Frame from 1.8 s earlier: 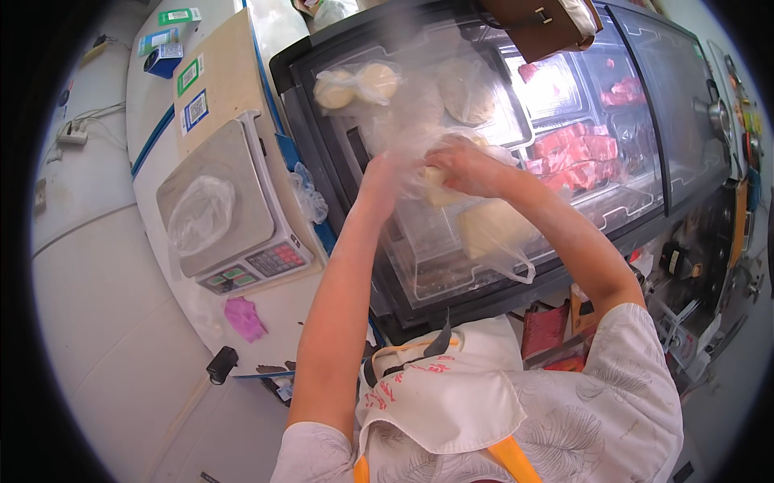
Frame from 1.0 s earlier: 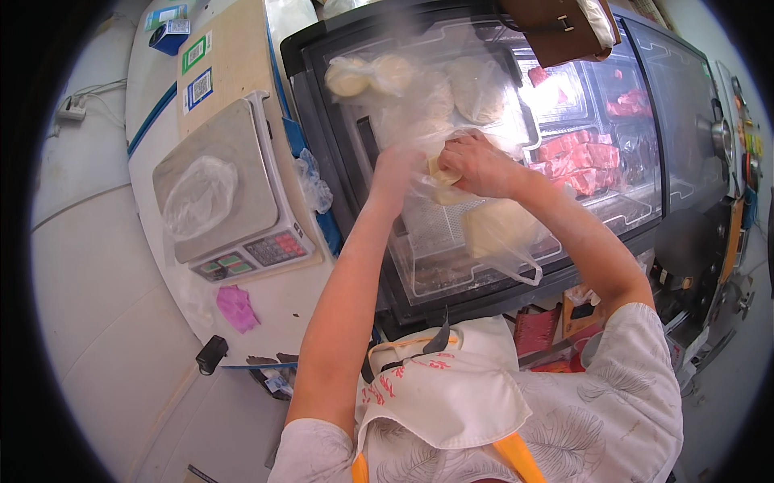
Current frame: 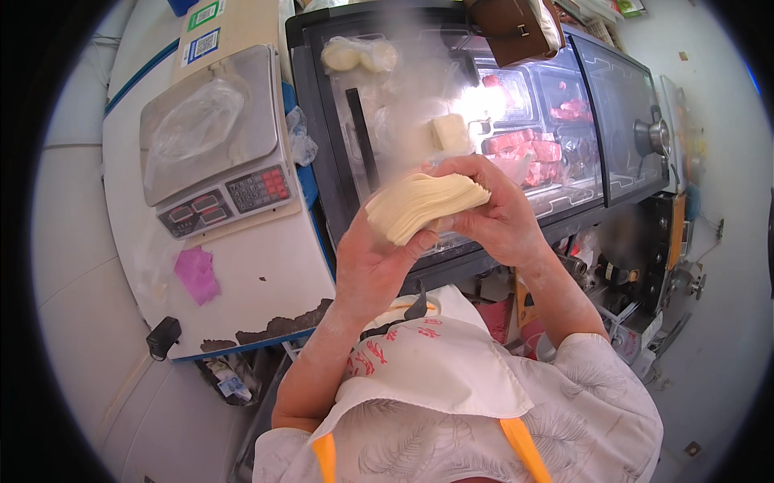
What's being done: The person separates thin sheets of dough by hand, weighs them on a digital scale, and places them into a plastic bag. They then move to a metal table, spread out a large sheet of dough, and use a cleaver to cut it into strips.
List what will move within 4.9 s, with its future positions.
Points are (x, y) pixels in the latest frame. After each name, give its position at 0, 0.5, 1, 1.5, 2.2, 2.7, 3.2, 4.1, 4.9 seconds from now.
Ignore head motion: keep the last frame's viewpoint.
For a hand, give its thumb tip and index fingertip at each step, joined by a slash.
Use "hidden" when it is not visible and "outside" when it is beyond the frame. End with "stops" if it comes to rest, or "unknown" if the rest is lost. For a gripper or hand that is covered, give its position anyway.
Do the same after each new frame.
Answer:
thick stack of square dough sheets: (423, 203) (409, 269) (404, 269) (383, 294) (331, 326) (316, 338) (314, 340) (312, 354) (316, 351)
left hand: (437, 237)/(413, 177) (420, 293)/(397, 228) (390, 287)/(390, 244) (373, 323)/(360, 261) (364, 338)/(323, 275) (352, 352)/(311, 283) (350, 353)/(306, 282) (355, 363)/(311, 300) (355, 359)/(315, 313)
right hand: (438, 220)/(435, 173) (422, 282)/(417, 232) (417, 258)/(411, 237) (435, 290)/(402, 270) (385, 327)/(382, 314) (376, 338)/(375, 346) (374, 349)/(373, 357) (378, 353)/(375, 367) (381, 354)/(358, 382)

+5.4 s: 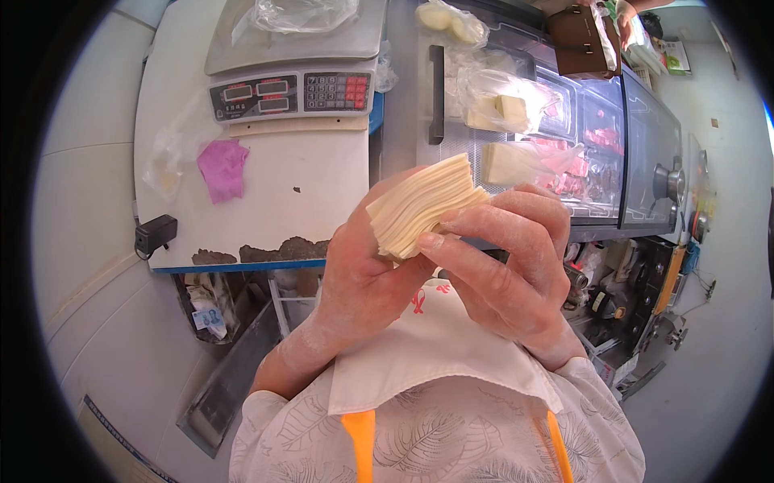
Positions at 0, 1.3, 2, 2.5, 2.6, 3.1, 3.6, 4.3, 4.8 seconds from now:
thick stack of square dough sheets: (423, 206) (417, 190) (411, 186) (416, 188) (416, 188) (413, 183) (411, 174) (393, 162) (429, 186)
left hand: (441, 245)/(429, 176) (437, 263)/(429, 167) (446, 233)/(425, 162) (428, 236)/(423, 160) (425, 236)/(424, 159) (423, 230)/(419, 158) (425, 238)/(412, 159) (430, 228)/(410, 128) (441, 207)/(439, 173)
right hand: (445, 269)/(430, 239) (440, 228)/(451, 176) (441, 225)/(447, 193) (446, 220)/(446, 191) (447, 220)/(446, 191) (439, 225)/(445, 190) (435, 235)/(451, 192) (422, 229)/(434, 189) (448, 173)/(451, 156)

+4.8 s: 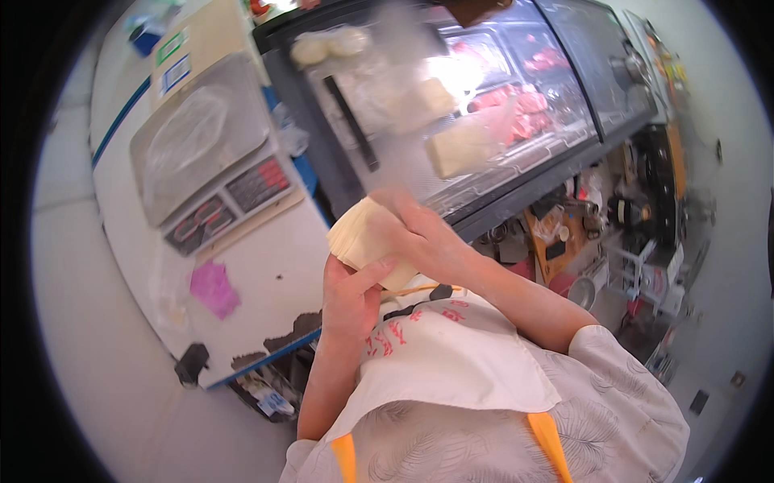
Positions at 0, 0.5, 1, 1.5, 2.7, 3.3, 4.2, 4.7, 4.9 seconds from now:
thick stack of square dough sheets: (368, 239) (453, 151) (461, 149) stops
medium stack of square dough sheets: hidden hidden hidden (412, 107) (416, 177) (396, 266) (379, 247) (374, 248) (372, 251)
left hand: (386, 256)/(374, 218) (462, 163)/(451, 152) (438, 176)/(427, 175) (414, 184)/(412, 185) (428, 197)/(415, 139) (382, 294)/(368, 264) (347, 278)/(343, 256) (337, 271)/(345, 249) (335, 266)/(345, 251)
right hand: (376, 222)/(379, 194) (466, 145)/(471, 134) (450, 137)/(443, 113) (432, 98)/(421, 92) (462, 172)/(466, 140) (448, 274)/(451, 262) (427, 265)/(423, 250) (420, 261)/(414, 242) (417, 267)/(410, 245)

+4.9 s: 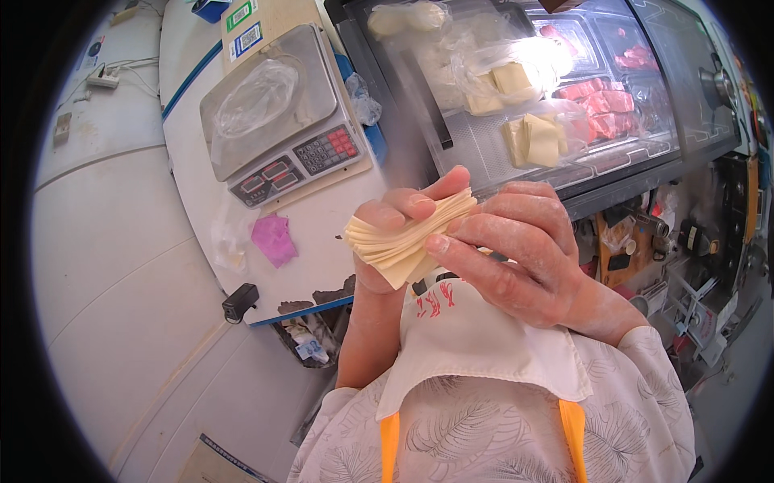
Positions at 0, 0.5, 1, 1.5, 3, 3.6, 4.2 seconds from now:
medium stack of square dough sheets: (406, 240) (403, 238) (401, 235) (429, 220) (325, 158) (267, 100) (272, 91)
left hand: (373, 246)/(378, 237) (376, 242)/(388, 228) (387, 235)/(411, 194) (433, 226)/(431, 188) (305, 158)/(328, 151) (252, 100)/(244, 91) (247, 106)/(239, 109)
right hand: (451, 261)/(437, 243) (449, 245)/(423, 239) (456, 237)/(428, 221) (443, 203)/(432, 168) (326, 136)/(327, 133) (277, 91)/(276, 65) (270, 85)/(286, 58)

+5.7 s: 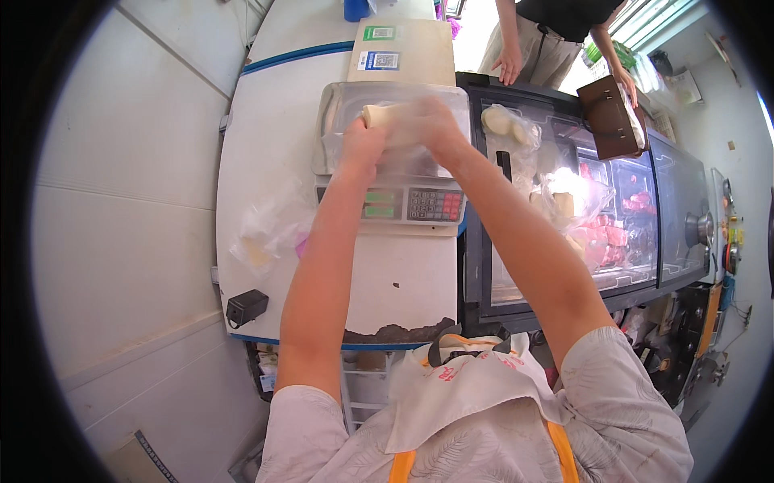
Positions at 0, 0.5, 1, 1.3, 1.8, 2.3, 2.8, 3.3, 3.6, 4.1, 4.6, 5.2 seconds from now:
thin stack of square dough sheets: (562, 205) (562, 205) (562, 205) (560, 203) (557, 200) (558, 203) (604, 229) (542, 268) (545, 298) (545, 322) (535, 316) (496, 272)
left hand: (389, 124)/(383, 117) (370, 135)/(355, 119) (401, 300)/(402, 300) (448, 334)/(447, 333) (440, 342)/(439, 340) (449, 339)/(448, 337) (522, 251)/(539, 260) (540, 276)/(540, 254) (540, 294)/(558, 269) (535, 311)/(559, 287) (527, 312)/(544, 287) (479, 256)/(481, 250)
right hand: (399, 123)/(406, 109) (401, 124)/(411, 104) (559, 215)/(556, 212) (563, 201)/(557, 194) (564, 204)/(555, 193) (562, 207)/(559, 201) (612, 225)/(606, 215) (564, 266)/(572, 244) (562, 301)/(570, 292) (564, 329)/(568, 314) (556, 318)/(559, 310) (508, 258)/(495, 255)

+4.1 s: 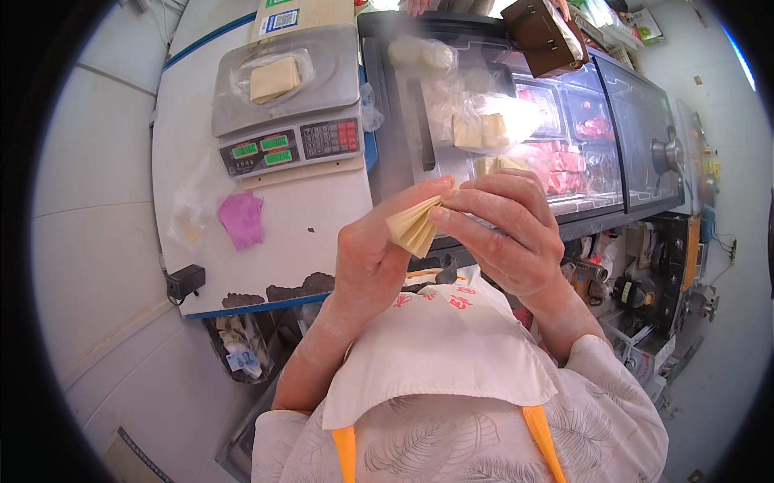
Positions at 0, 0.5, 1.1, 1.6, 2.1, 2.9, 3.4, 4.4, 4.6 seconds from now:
thin stack of square dough sheets: (417, 225) (403, 220) (374, 183) (414, 163) (388, 202) (442, 193) (464, 193) (526, 164) (530, 159)
left hand: (417, 218)/(439, 183) (411, 223)/(427, 188) (357, 172)/(369, 168) (365, 196)/(383, 209) (389, 167)/(402, 146) (429, 199)/(427, 190) (415, 194)/(425, 207) (515, 190)/(483, 132) (512, 182)/(480, 127)
right hand: (457, 236)/(443, 209) (443, 223)/(432, 206) (389, 168)/(382, 170) (434, 139)/(427, 131) (414, 188)/(406, 176) (456, 166)/(450, 171) (463, 153)/(458, 156) (493, 151)/(481, 144) (493, 144)/(485, 141)

